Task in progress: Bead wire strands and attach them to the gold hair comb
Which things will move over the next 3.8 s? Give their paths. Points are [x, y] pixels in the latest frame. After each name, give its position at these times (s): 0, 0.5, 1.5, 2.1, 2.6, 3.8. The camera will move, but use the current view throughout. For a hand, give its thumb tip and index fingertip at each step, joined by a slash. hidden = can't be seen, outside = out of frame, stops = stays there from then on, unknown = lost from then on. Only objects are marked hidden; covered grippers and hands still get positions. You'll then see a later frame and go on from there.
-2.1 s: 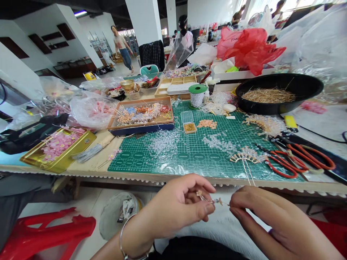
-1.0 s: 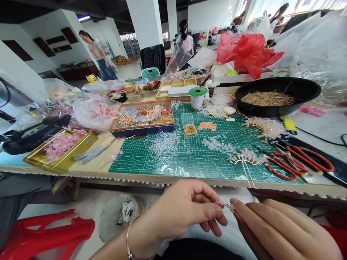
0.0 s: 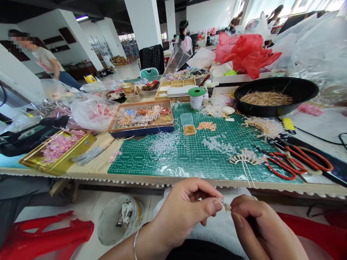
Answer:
beaded wire strand: [226, 206] [223, 202] [215, 198] hidden hidden [221, 222]
left hand: [231, 206]/[222, 201] [226, 202]/[225, 200] [217, 191]/[216, 195] [224, 199]/[220, 202] [235, 217]/[226, 219] [228, 217]/[222, 219]
right hand: [234, 215]/[234, 222] [229, 210]/[225, 213] [235, 212]/[228, 214] [230, 208]/[215, 200] [226, 208]/[227, 222] [234, 207]/[226, 212]

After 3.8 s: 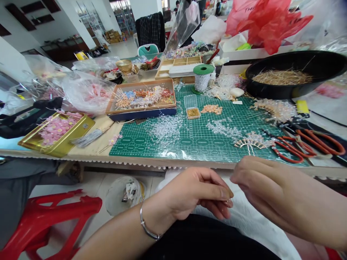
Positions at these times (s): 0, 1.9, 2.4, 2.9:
beaded wire strand: [228, 201] hidden hidden [229, 195]
gold fan-shaped hair comb: [250, 143] [250, 143] [250, 143] [260, 141]

